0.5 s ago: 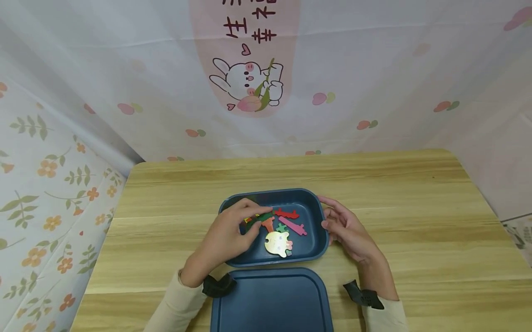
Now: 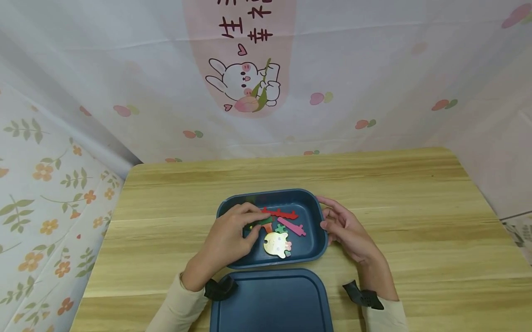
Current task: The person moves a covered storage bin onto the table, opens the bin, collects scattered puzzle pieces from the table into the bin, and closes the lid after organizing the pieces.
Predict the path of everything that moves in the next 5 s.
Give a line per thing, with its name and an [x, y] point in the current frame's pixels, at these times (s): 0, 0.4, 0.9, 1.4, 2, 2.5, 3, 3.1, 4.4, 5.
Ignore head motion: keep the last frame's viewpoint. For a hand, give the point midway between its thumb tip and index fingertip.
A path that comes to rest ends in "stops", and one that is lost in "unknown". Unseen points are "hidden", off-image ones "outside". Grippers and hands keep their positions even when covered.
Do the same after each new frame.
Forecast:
blue plastic bin lid: [271, 305] [271, 305] [271, 305] [271, 305] [271, 305] [271, 305] [268, 309] [270, 309] [270, 293] [266, 244]
long dark green puzzle piece: [260, 222] [261, 234] [261, 234] [261, 234] [261, 234] [261, 234] [261, 234] [261, 234] [261, 234] hidden
left hand: [267, 224] [266, 222] [256, 221] [223, 223] [208, 256] [215, 280] [216, 293] [219, 301] [213, 286] [216, 241]
right hand: [322, 212] [322, 211] [321, 212] [324, 211] [331, 238] [322, 274] [325, 291] [328, 300] [332, 281] [322, 236]

